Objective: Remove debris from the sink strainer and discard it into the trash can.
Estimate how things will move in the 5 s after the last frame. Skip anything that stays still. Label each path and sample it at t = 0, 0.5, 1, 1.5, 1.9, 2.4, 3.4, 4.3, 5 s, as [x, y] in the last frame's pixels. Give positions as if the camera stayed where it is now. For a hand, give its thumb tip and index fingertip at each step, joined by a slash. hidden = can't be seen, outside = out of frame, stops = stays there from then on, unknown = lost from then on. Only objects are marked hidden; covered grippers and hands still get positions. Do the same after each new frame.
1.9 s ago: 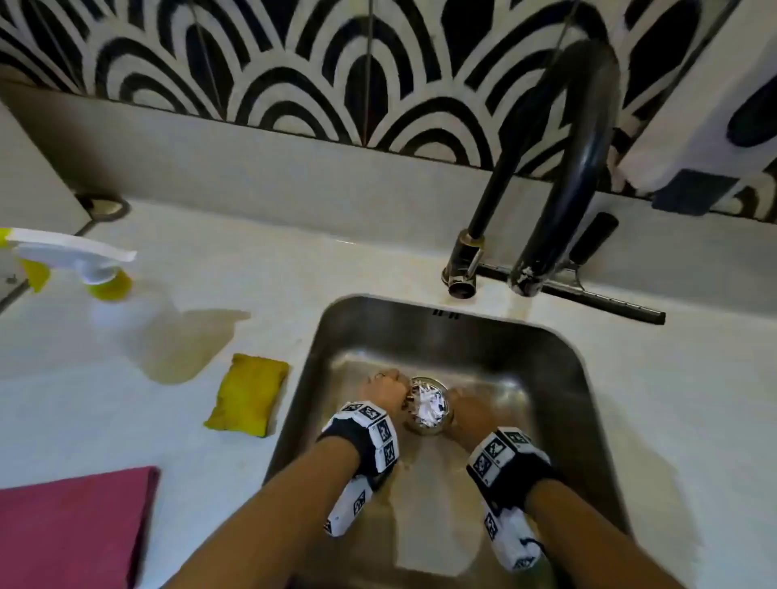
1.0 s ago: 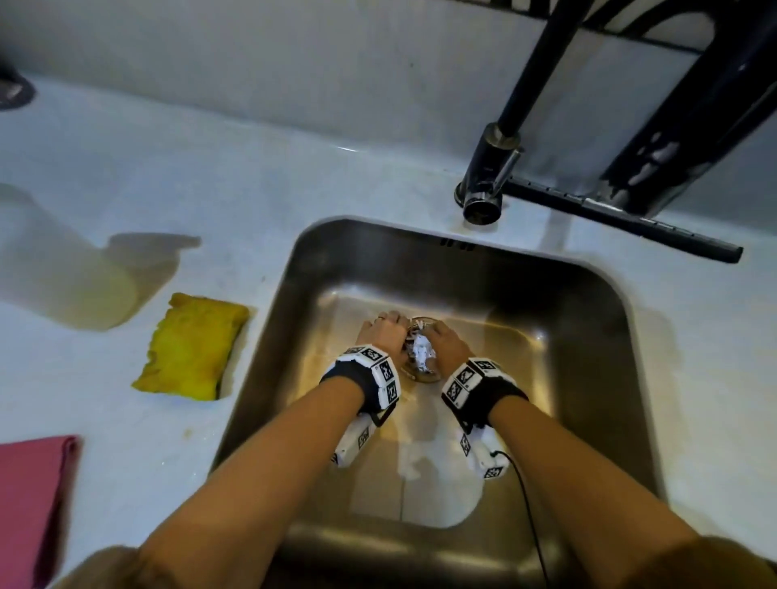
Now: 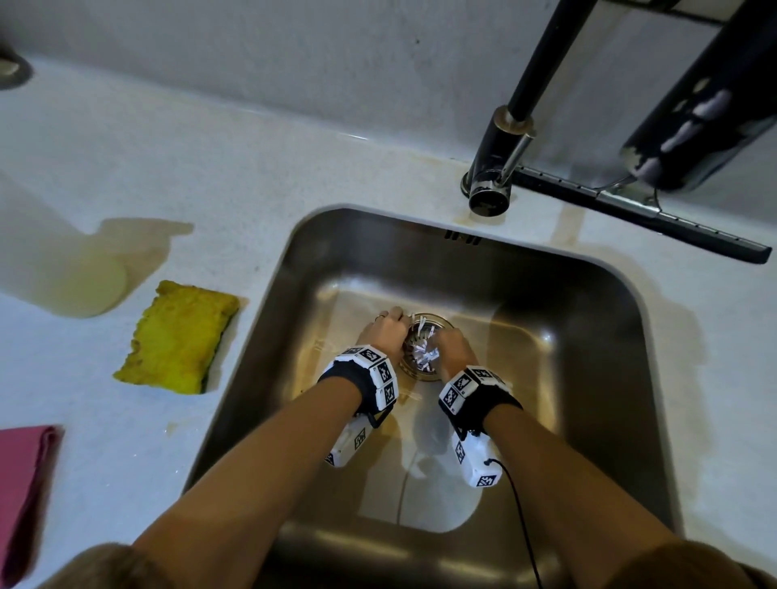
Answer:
white shredded paper scraps: [424, 349] [447, 349] [442, 347] [439, 355] [439, 356] [436, 358] [471, 364] [483, 349] [480, 361]
left hand: [396, 340]/[409, 318] [429, 333]/[437, 313] [410, 330]/[414, 318] [422, 351]/[422, 342] [413, 354]/[418, 354] [422, 349]/[423, 351] [413, 348]/[414, 348] [425, 341]/[424, 343] [423, 359]/[429, 350]
right hand: [437, 354]/[431, 347] [459, 344]/[454, 341] [450, 354]/[445, 340] [435, 344]/[428, 340] [438, 365]/[441, 354] [445, 341]/[442, 339] [460, 347]/[465, 350] [491, 340]/[484, 337] [465, 373]/[469, 366]

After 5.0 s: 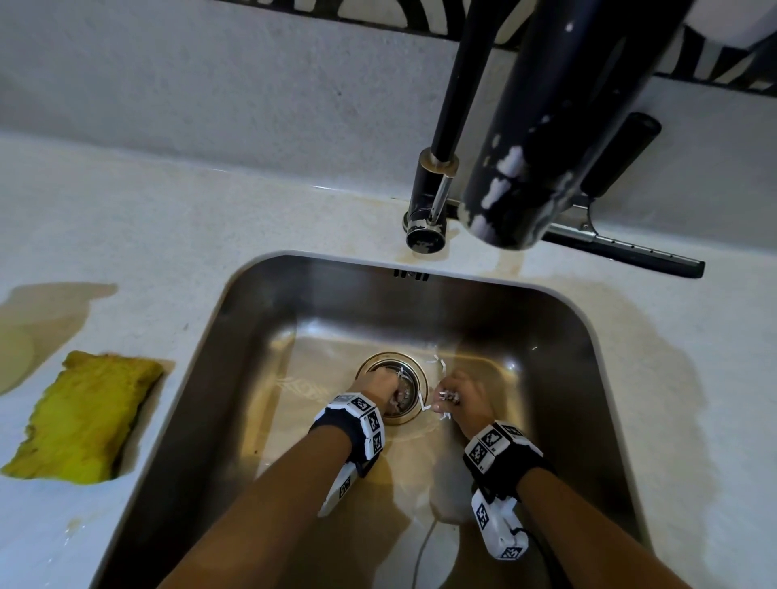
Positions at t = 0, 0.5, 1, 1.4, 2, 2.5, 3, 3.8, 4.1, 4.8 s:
white shredded paper scraps: [447, 397] [468, 368] [453, 363] [444, 357] [440, 371] [433, 395] [463, 388] [450, 405] [457, 397] [460, 403]
left hand: [389, 400]/[395, 390] [389, 390]/[392, 383] [389, 402]/[392, 394] [385, 402]/[393, 402] [389, 384]/[391, 387] [380, 378]/[385, 374] [380, 383]/[385, 378] [382, 377]/[386, 377] [394, 380]/[393, 375] [403, 381]/[399, 377]
right hand: [432, 412]/[436, 404] [461, 370]/[460, 363] [440, 375]/[442, 360] [435, 365]/[436, 365] [434, 377]/[424, 370] [420, 411]/[424, 403] [454, 399]/[448, 391] [443, 408]/[444, 407] [451, 403]/[453, 400] [457, 411]/[454, 405]

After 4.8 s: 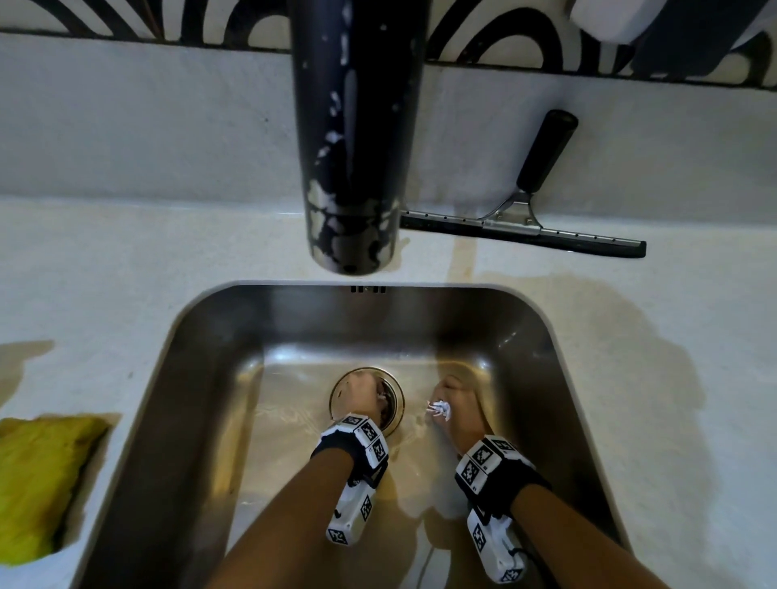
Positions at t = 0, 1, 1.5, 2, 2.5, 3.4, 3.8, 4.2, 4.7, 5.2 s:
white shredded paper scraps: [438, 409] [426, 406] [425, 408] [425, 408] [426, 399] [427, 404] [430, 414] [426, 422] [432, 414] [410, 447]
left hand: [379, 395]/[376, 391] [357, 393]/[363, 386] [369, 400]/[376, 393] [369, 398]/[370, 382] [362, 390]/[365, 382] [369, 394]/[373, 390] [355, 392]/[361, 385] [355, 406]/[359, 402] [351, 401]/[352, 388] [390, 453]/[395, 427]
right hand: [436, 417]/[433, 412] [421, 420]/[418, 416] [422, 413]/[418, 405] [425, 420]/[413, 415] [420, 404]/[419, 402] [415, 403]/[419, 403] [419, 439]/[420, 417] [422, 432]/[420, 430] [425, 421]/[429, 421] [394, 460]/[416, 443]

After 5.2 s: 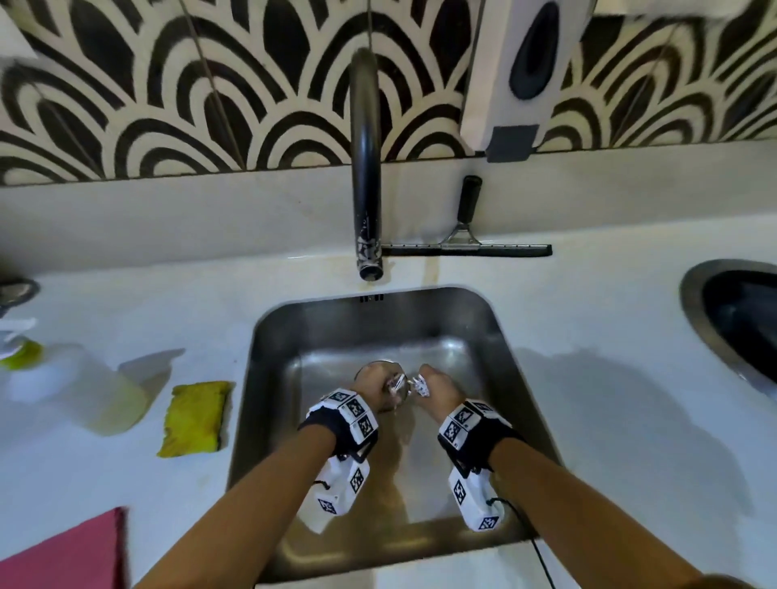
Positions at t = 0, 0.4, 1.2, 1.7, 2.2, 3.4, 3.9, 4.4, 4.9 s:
white shredded paper scraps: [410, 386] [487, 445] outside outside outside stops
left hand: [399, 393]/[400, 380] [478, 451]/[470, 434] outside outside outside outside outside outside outside
right hand: [402, 396]/[414, 385] [473, 439]/[478, 451] outside outside outside outside outside outside outside

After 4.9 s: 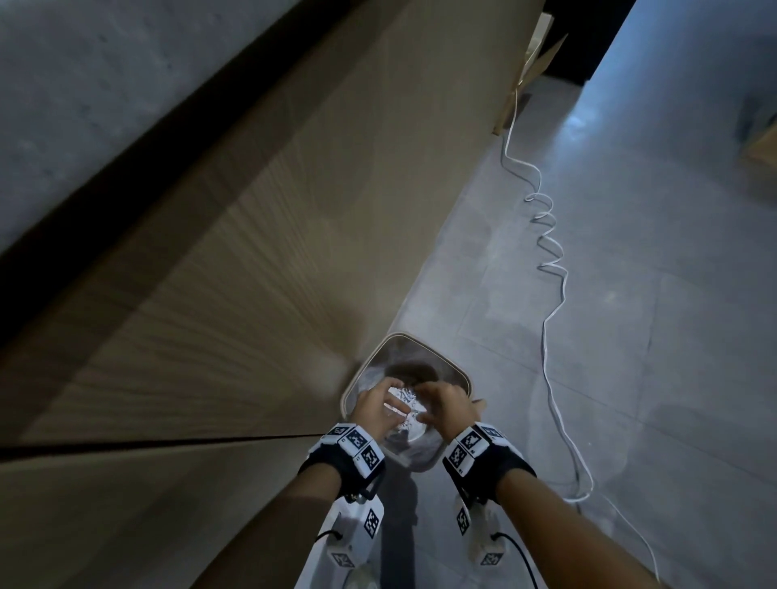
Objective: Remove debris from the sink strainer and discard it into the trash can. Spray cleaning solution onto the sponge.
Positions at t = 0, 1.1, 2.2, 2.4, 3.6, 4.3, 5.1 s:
left hand: [397, 419]/[404, 390] [400, 424]/[399, 399] [394, 421]/[397, 406] [401, 425]/[404, 411] outside/[457, 575] unknown
right hand: [418, 418]/[409, 388] [441, 413]/[429, 417] [431, 412]/[436, 398] [443, 415]/[435, 418] [496, 553]/[487, 522] unknown

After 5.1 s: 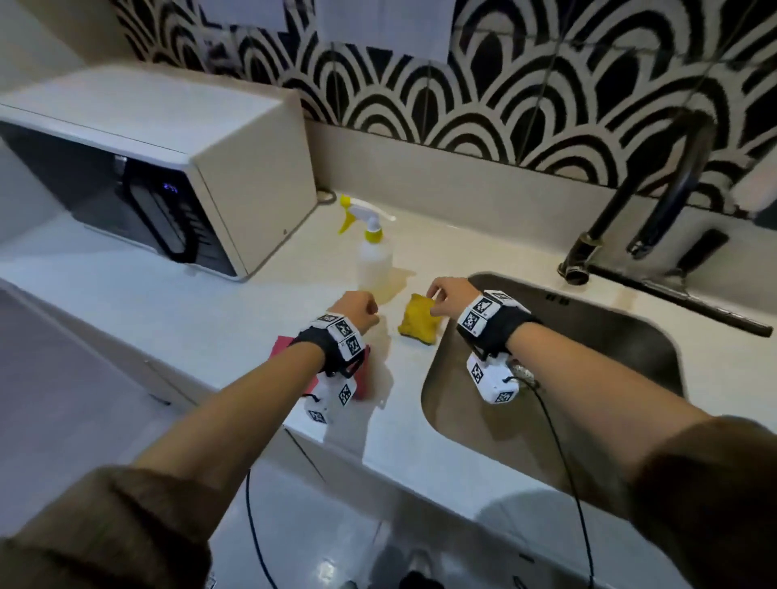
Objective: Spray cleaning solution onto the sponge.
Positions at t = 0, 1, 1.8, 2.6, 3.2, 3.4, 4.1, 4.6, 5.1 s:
yellow sponge: [420, 318] [422, 336] [430, 323] [447, 292] [445, 273] [453, 275] [461, 273] [463, 272] [467, 277]
translucent spray bottle with yellow nozzle: [375, 259] [372, 256] [476, 265] [497, 353] [506, 364] [507, 362] [517, 365] [517, 375] [521, 365]
left hand: [375, 316]/[372, 310] [407, 307]/[400, 308] [439, 318]/[416, 312] [462, 274]/[447, 273] [438, 244]/[467, 260] [444, 244]/[474, 261] [453, 243]/[484, 258] [454, 243]/[487, 262] [460, 247]/[490, 265]
right hand: [433, 311]/[432, 298] [360, 237]/[362, 225] [472, 230]/[480, 210] [488, 309]/[482, 290] [480, 329]/[486, 325] [481, 328]/[489, 324] [494, 328]/[501, 323] [492, 337]/[493, 325] [500, 328]/[511, 320]

